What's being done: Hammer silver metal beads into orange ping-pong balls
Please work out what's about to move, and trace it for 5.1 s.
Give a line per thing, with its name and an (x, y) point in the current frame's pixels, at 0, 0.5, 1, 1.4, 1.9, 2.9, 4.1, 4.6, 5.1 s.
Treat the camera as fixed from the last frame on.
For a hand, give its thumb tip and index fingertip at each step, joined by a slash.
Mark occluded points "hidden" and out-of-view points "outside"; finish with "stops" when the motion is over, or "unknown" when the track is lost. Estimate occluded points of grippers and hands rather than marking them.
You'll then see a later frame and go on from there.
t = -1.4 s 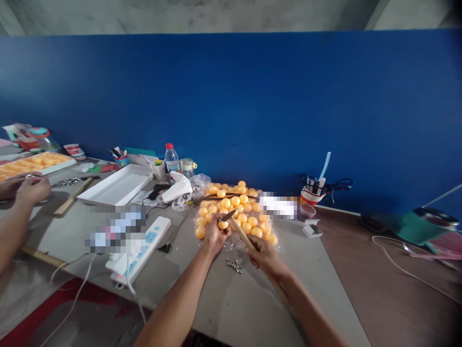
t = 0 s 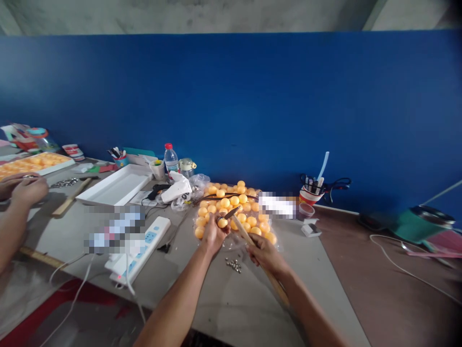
left hand: (214, 209)/(223, 214) (224, 215)/(224, 212) (220, 212)/(223, 214) (221, 213)/(224, 214) (220, 210)/(222, 213) stops

